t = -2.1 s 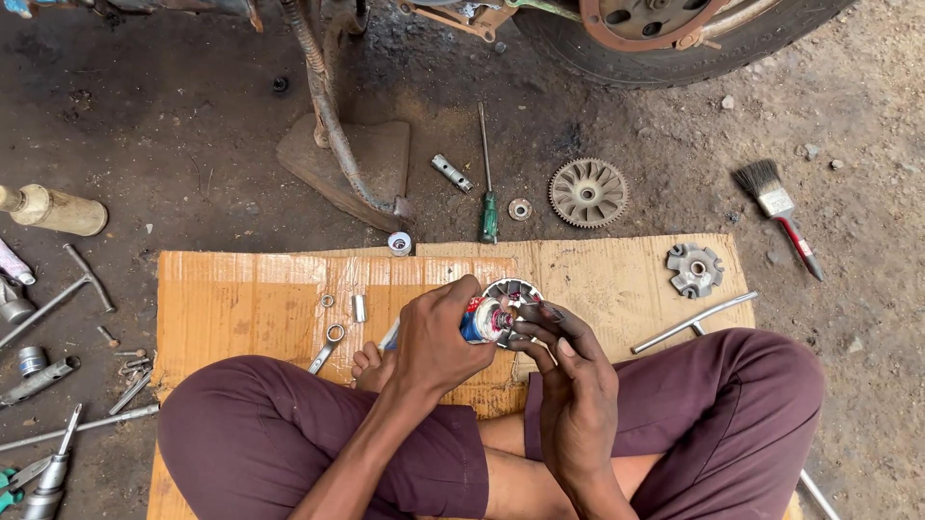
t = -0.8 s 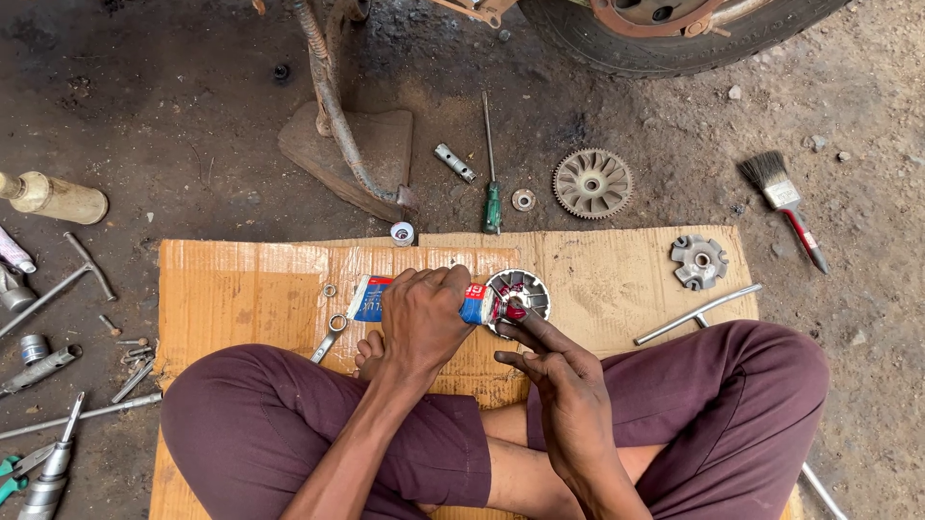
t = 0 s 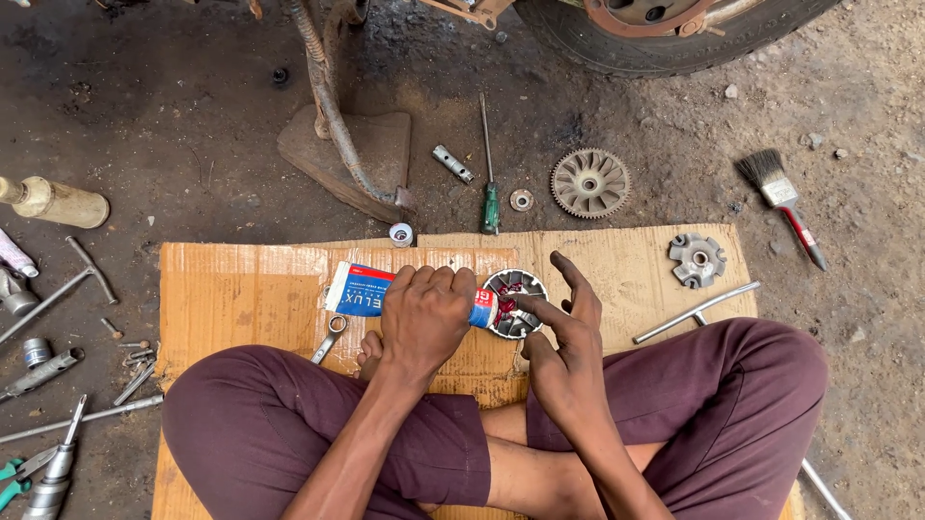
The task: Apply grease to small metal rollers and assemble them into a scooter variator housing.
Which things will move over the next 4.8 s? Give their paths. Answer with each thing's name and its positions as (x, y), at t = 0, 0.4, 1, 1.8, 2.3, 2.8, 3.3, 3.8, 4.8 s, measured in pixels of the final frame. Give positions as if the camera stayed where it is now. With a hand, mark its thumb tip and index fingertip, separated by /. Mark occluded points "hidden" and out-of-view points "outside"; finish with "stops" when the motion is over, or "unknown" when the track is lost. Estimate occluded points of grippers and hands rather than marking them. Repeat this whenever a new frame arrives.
blue and red grease tube: (412, 295) (411, 296) (274, 295) (280, 292) (280, 292) (280, 292) (280, 292) (281, 288) (414, 263)
left hand: (457, 283)/(453, 294) (443, 286)/(446, 290) (320, 266)/(294, 242) (481, 291)/(477, 286) (481, 288)/(478, 283) (482, 289)/(477, 285) (470, 268)/(457, 271) (330, 275)/(301, 263) (435, 232)/(428, 263)
right hand: (535, 348)/(515, 300) (523, 384)/(483, 344) (532, 356)/(496, 285) (504, 317)/(507, 264) (498, 321)/(499, 271) (490, 327)/(499, 277) (539, 320)/(540, 295) (543, 320)/(547, 296) (498, 306)/(480, 251)

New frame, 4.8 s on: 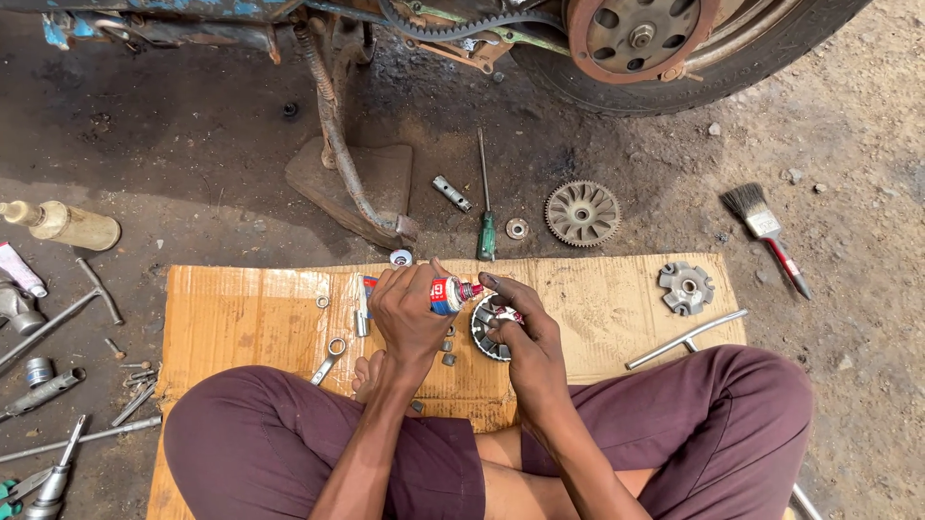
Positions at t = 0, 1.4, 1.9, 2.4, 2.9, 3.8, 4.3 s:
blue and red grease tube: (419, 293) (408, 285) (289, 315) (298, 326) stops
left hand: (439, 264)/(431, 293) (438, 277)/(439, 288) (335, 301)/(323, 299) (471, 307)/(463, 310) (475, 324)/(470, 319) (487, 317)/(473, 316) (378, 294)/(368, 280)
right hand: (498, 335)/(482, 283) (525, 319)/(494, 278) (574, 360)/(546, 322) (502, 397)/(481, 305) (493, 380)/(486, 309) (502, 373)/(508, 321) (495, 360)/(523, 271)

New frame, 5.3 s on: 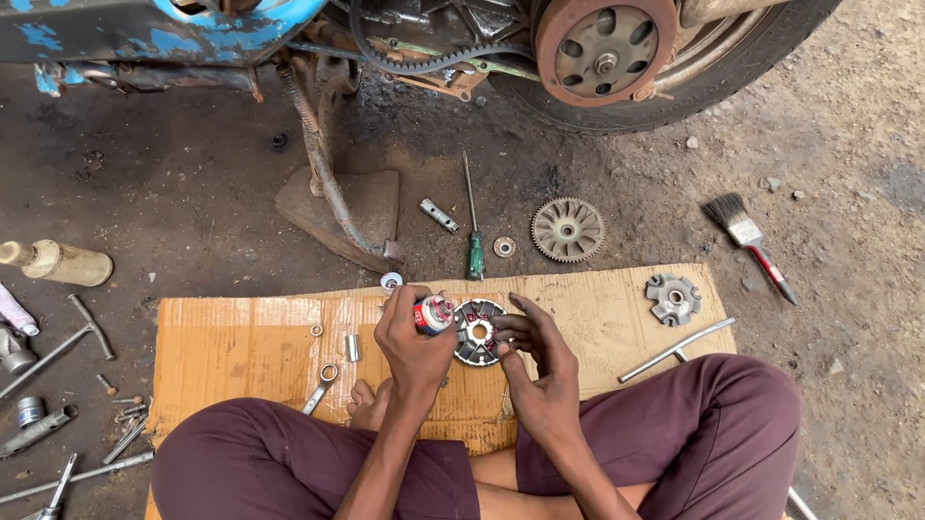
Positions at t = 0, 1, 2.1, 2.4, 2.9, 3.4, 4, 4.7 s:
blue and red grease tube: (426, 315) (421, 325) (415, 324) (413, 325) (416, 325) (403, 323) (267, 332) (271, 339)
left hand: (443, 306)/(429, 303) (472, 317)/(447, 321) (470, 317)/(449, 321) (468, 323)/(444, 317) (474, 317)/(449, 322) (450, 316)/(434, 310) (322, 315)/(294, 301) (458, 327)/(448, 317)
right hand: (501, 347)/(513, 298) (520, 374)/(492, 321) (526, 347)/(485, 308) (545, 375)/(506, 354) (542, 358)/(518, 322) (538, 384)/(510, 343) (495, 377)/(458, 301) (472, 354)/(476, 302)

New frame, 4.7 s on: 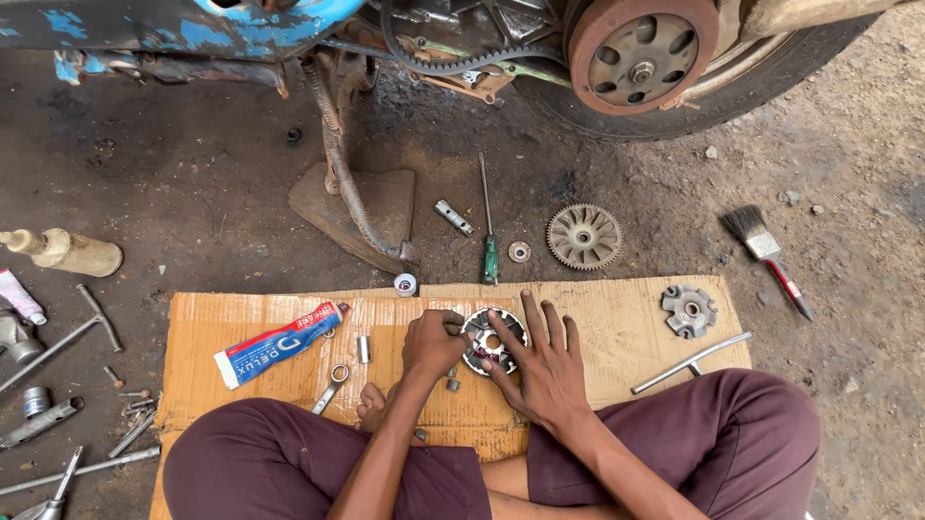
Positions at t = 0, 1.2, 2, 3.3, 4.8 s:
blue and red grease tube: (282, 344) (282, 344) (273, 346) (403, 331) (378, 324)
left hand: (470, 334)/(460, 324) (472, 330)/(467, 325) (345, 347)/(311, 292) (427, 334)/(409, 325) (430, 320)/(410, 324)
right hand: (486, 364)/(492, 311) (477, 374)/(493, 326) (578, 354)/(561, 328) (470, 391)/(450, 327) (480, 363)/(452, 319)

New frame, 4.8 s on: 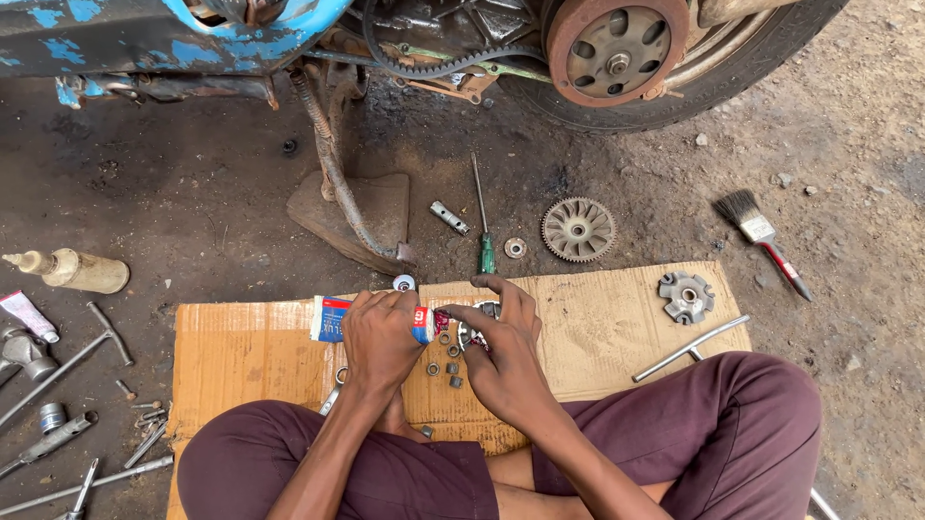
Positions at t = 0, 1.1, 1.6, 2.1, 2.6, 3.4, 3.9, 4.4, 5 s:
blue and red grease tube: (373, 321) (377, 323) (280, 341) (291, 347) stops
left hand: (427, 315)/(407, 320) (422, 316)/(406, 311) (314, 317)/(302, 312) (451, 322)/(445, 316) (470, 333)/(462, 325) (472, 337)/(469, 318) stops
right hand: (477, 355)/(447, 312) (487, 365)/(462, 323) (554, 367)/(520, 306) (479, 384)/(480, 303) (480, 375)/(477, 311) (487, 383)/(497, 331) (479, 380)/(485, 321) (481, 377)/(492, 319) (490, 382)/(512, 341)

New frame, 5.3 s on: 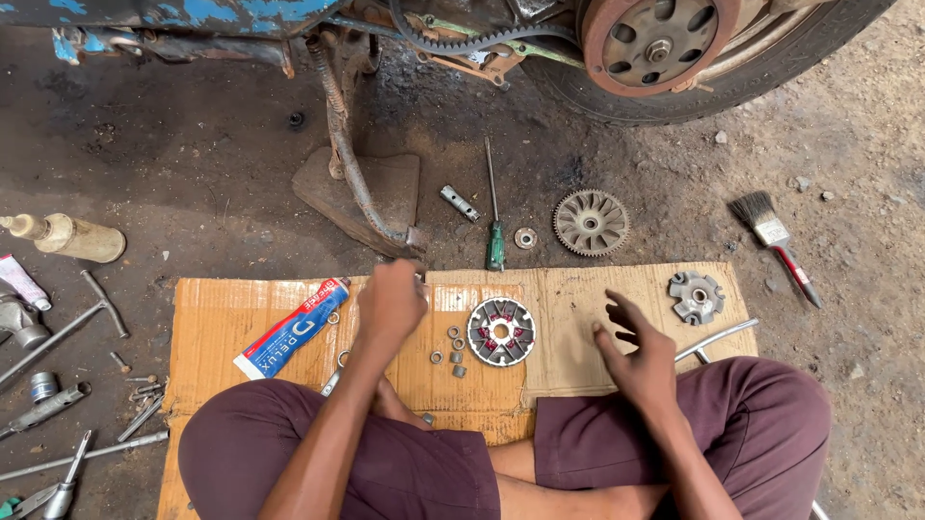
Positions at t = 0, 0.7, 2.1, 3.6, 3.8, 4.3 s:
small metal roller: (435, 357) hidden (479, 316) (481, 334) (482, 334) hidden
left hand: (420, 291)/(425, 275) (440, 366)/(435, 342) (473, 318)/(467, 288) (485, 335)/(479, 320) stops
right hand: (597, 328)/(609, 290) (584, 353)/(558, 322) (533, 352)/(539, 309) (497, 332)/(506, 308) (483, 379)/(505, 293) (489, 380)/(498, 303)

